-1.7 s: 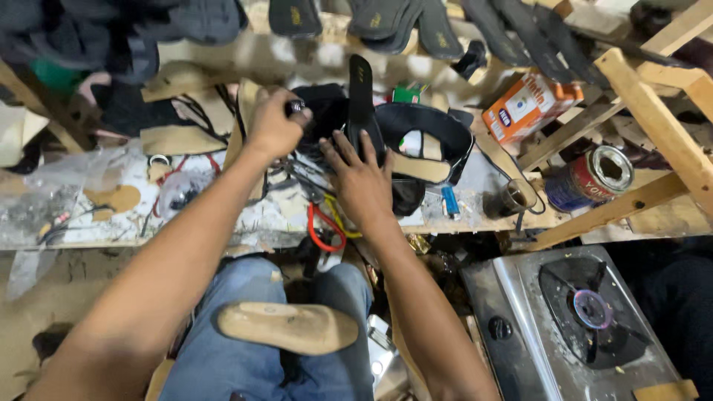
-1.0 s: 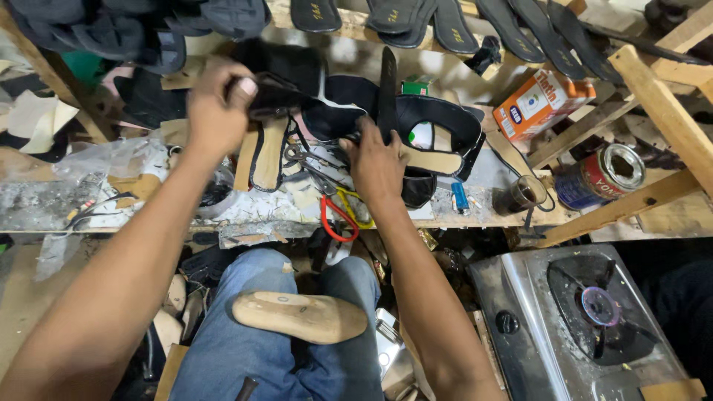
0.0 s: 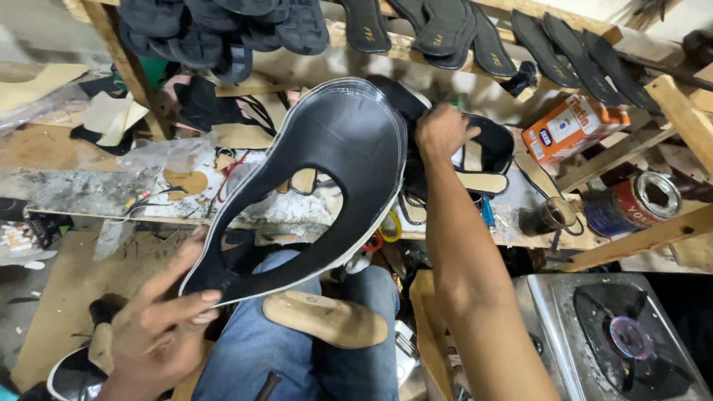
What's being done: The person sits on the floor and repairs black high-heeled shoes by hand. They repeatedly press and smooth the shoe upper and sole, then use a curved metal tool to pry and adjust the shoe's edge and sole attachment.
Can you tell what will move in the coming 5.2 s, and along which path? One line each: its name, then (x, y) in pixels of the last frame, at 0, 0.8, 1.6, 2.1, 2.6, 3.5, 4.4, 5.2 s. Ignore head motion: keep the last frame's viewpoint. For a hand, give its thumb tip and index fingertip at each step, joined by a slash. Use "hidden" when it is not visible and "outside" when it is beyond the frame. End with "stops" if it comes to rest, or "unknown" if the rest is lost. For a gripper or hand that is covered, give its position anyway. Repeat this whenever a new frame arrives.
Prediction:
black patent shoe upper: (317, 184) (445, 274) (494, 359) (637, 392) (664, 384) (645, 384) (316, 320) (341, 339)
wooden shoe last: (325, 319) (325, 319) (325, 319) (325, 319) (322, 328) (314, 346) (283, 322) (313, 332)
left hand: (216, 297)/(210, 290) (356, 334)/(356, 294) outside/(430, 392) (383, 388)/(388, 384) (290, 310)/(289, 275) (295, 347)/(301, 299) (187, 302)/(227, 287) (263, 351)/(250, 310)
right hand: (430, 111)/(434, 117) (354, 337)/(377, 303) (429, 391)/(482, 376) outside outside outside (393, 327)/(378, 312) (400, 342)/(392, 332)

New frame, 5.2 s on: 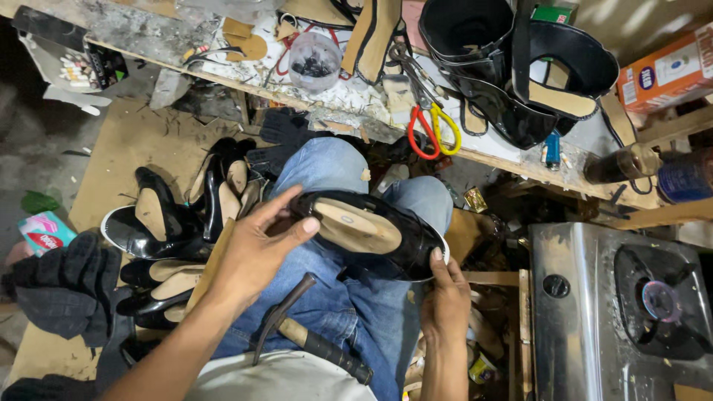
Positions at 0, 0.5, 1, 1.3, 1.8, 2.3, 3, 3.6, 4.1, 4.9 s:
black patent shoe upper: (384, 237) (385, 242) (389, 248) (396, 239) (378, 189) (310, 149) (334, 141) (379, 187) (355, 164) (350, 161)
wooden shoe last: (356, 226) (357, 233) (364, 236) (354, 230) (326, 189) (308, 163) (330, 152) (335, 160) (344, 165) (358, 173)
metal lasting pincers: (418, 76) (418, 76) (418, 76) (418, 76) (418, 76) (418, 76) (541, 74) (432, 206) (379, 179) (394, 152)
left hand: (315, 227)/(303, 189) (314, 229)/(305, 195) (328, 232)/(311, 196) (307, 219)/(302, 190) (398, 238)/(359, 176) (319, 140)/(319, 104) (344, 132)/(333, 81) (380, 202)/(402, 163) (353, 180)/(371, 138) (344, 171)/(365, 123)
right hand: (438, 254)/(430, 245) (444, 261)/(437, 252) (442, 264)/(435, 259) (457, 258)/(449, 252) (396, 207)/(424, 173) (424, 36)/(425, 23) (555, 58)/(545, 55) (436, 226)/(444, 246) (371, 187)/(383, 180) (403, 176)/(426, 187)

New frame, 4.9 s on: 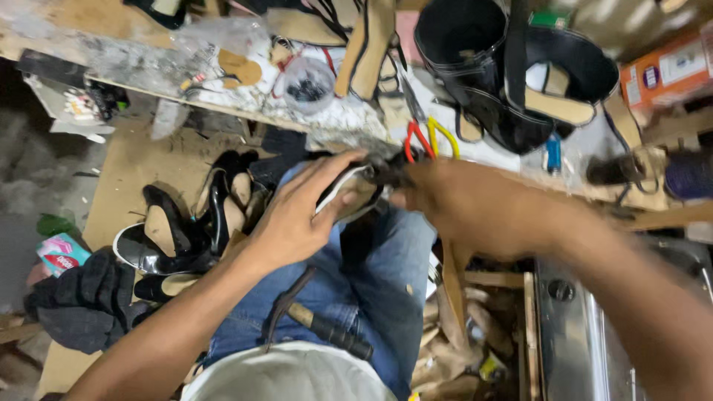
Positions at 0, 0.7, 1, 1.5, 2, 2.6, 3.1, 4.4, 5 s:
black patent shoe upper: (345, 189) (327, 181) (330, 184) (325, 171) (363, 227) (339, 214) (344, 207) (304, 191) (323, 155)
wooden shoe last: (354, 198) (322, 198) (329, 198) (323, 179) (312, 193) (300, 184) hidden (316, 207) (323, 166)
metal lasting pincers: (388, 178) (350, 189) (349, 190) (373, 217) (396, 244) (369, 223) (369, 221) (364, 227) (439, 105)
hammer with black-wrapped handle: (320, 325) (320, 325) (320, 325) (320, 325) (320, 325) (320, 325) (320, 325) (320, 325) (299, 300)
left hand: (340, 198)/(358, 152) (331, 200)/(343, 154) (323, 191)/(338, 143) (317, 179)/(327, 133) (360, 240)/(374, 199) (338, 224)/(355, 184) (332, 214)/(351, 177) (305, 168)/(296, 147) (322, 116)/(321, 102)
right hand: (397, 205)/(422, 212) (356, 220)/(365, 211) (380, 230)/(377, 213) (417, 257)/(413, 240) (397, 274)/(405, 273) (362, 245)/(375, 232) (374, 252)/(396, 253) (378, 257)/(382, 242) (307, 313)/(315, 300)

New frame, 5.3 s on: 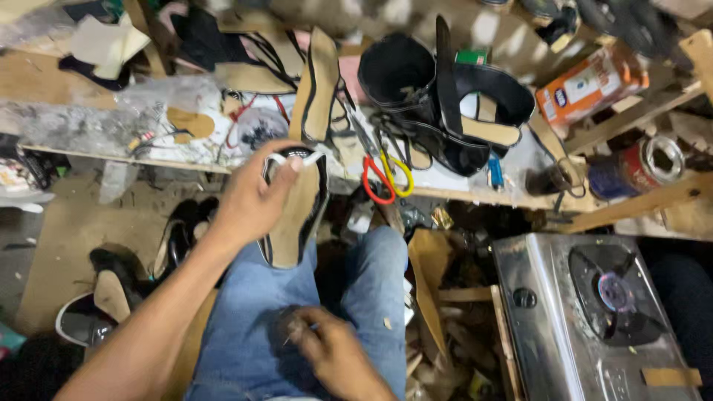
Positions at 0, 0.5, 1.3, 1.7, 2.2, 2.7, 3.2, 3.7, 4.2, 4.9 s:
black patent shoe upper: (296, 203) (295, 210) (275, 203) (288, 282) (282, 255) (299, 240) (300, 239) (284, 275) (311, 269) (315, 307)
wooden shoe last: (293, 214) (292, 222) (274, 209) (325, 276) (304, 267) (292, 245) (298, 249) (311, 263) (306, 326) (309, 372)
hammer with black-wrapped handle: (295, 331) (331, 238) (295, 318) (287, 386) stops
left hand: (297, 167)/(297, 152) (315, 230)/(304, 160) (282, 193)/(266, 164) (241, 247)/(263, 201) (246, 233)/(266, 222) (238, 228)/(196, 208) (268, 228)/(255, 200) (229, 243)/(248, 194) (287, 260)/(295, 250) (275, 284)/(282, 292)
right hand: (289, 330)/(291, 317) (325, 224)/(331, 190) (292, 319)/(293, 309) (348, 312)/(330, 289) (320, 312)/(341, 270) (381, 266)/(381, 235) (367, 281)/(365, 254) (397, 292)/(349, 271) (363, 302)/(367, 272) (357, 290)/(332, 286)

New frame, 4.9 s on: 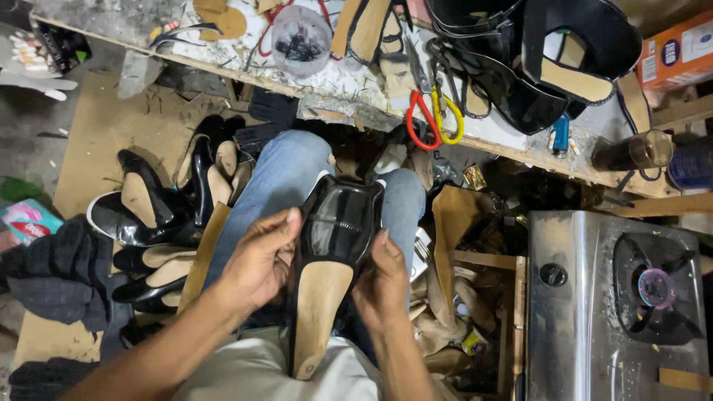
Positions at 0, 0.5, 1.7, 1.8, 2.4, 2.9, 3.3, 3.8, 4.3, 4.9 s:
black patent shoe upper: (334, 245) (294, 172) (283, 173) (299, 166) (287, 176) (289, 186) (268, 123) (293, 188) (295, 180) (306, 178)
wooden shoe last: (320, 306) (287, 172) (291, 168) (304, 161) (284, 190) (285, 202) (271, 125) (288, 162) (300, 162) (308, 169)
metal lasting pincers: (444, 72) (444, 72) (448, 81) (352, 134) (310, 170) (352, 179) (323, 175) (315, 213) (295, 206) (305, 214)
left hand: (296, 214)/(302, 223) (308, 239)/(338, 223) (284, 168)/(260, 132) (291, 175)/(268, 139) (296, 178)/(281, 130) (301, 174)/(295, 138) (258, 176)/(233, 107) (255, 235)/(244, 197) (263, 216)/(257, 175) (271, 210)/(263, 168)
right hand: (381, 235)/(356, 227) (352, 197)/(351, 189) (436, 92)/(446, 95) (356, 147)/(367, 129) (313, 181)/(320, 171) (328, 182)/(334, 171) (312, 192)/(319, 193) (304, 237)/(320, 234) (292, 219)/(302, 210) (325, 244)/(333, 236)

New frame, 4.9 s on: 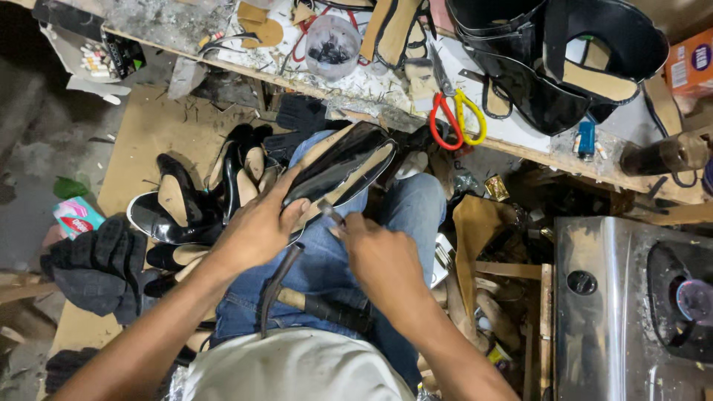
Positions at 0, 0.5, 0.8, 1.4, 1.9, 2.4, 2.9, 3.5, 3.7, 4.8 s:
black patent shoe upper: (332, 176) (321, 202) (324, 234) (370, 166) (579, 280) outside outside (418, 204) (410, 205) (418, 211)
wooden shoe last: (334, 167) (318, 173) (323, 207) (374, 203) (595, 305) outside outside (408, 211) (402, 212) (416, 221)
metal lasting pincers: (330, 213) (453, 104) (465, 75) (465, 75) (465, 75) (465, 75) (465, 75) (465, 75) (465, 75) (658, 125)
left hand: (299, 205)/(292, 166) (289, 229)/(276, 175) (273, 261)/(276, 186) (341, 153)/(366, 153) (381, 213)/(386, 199) (385, 218)/(390, 205) (385, 221)/(390, 209) (427, 169)/(423, 130) (419, 176)/(417, 142) (437, 204)/(428, 170)
right hand: (348, 239)/(356, 232) (436, 128)/(459, 111) (397, 149)/(399, 129) (362, 250)/(402, 215) (568, 313)/(583, 309) outside outside (428, 234)/(420, 220) (478, 183)/(480, 165) (620, 134)/(627, 123)

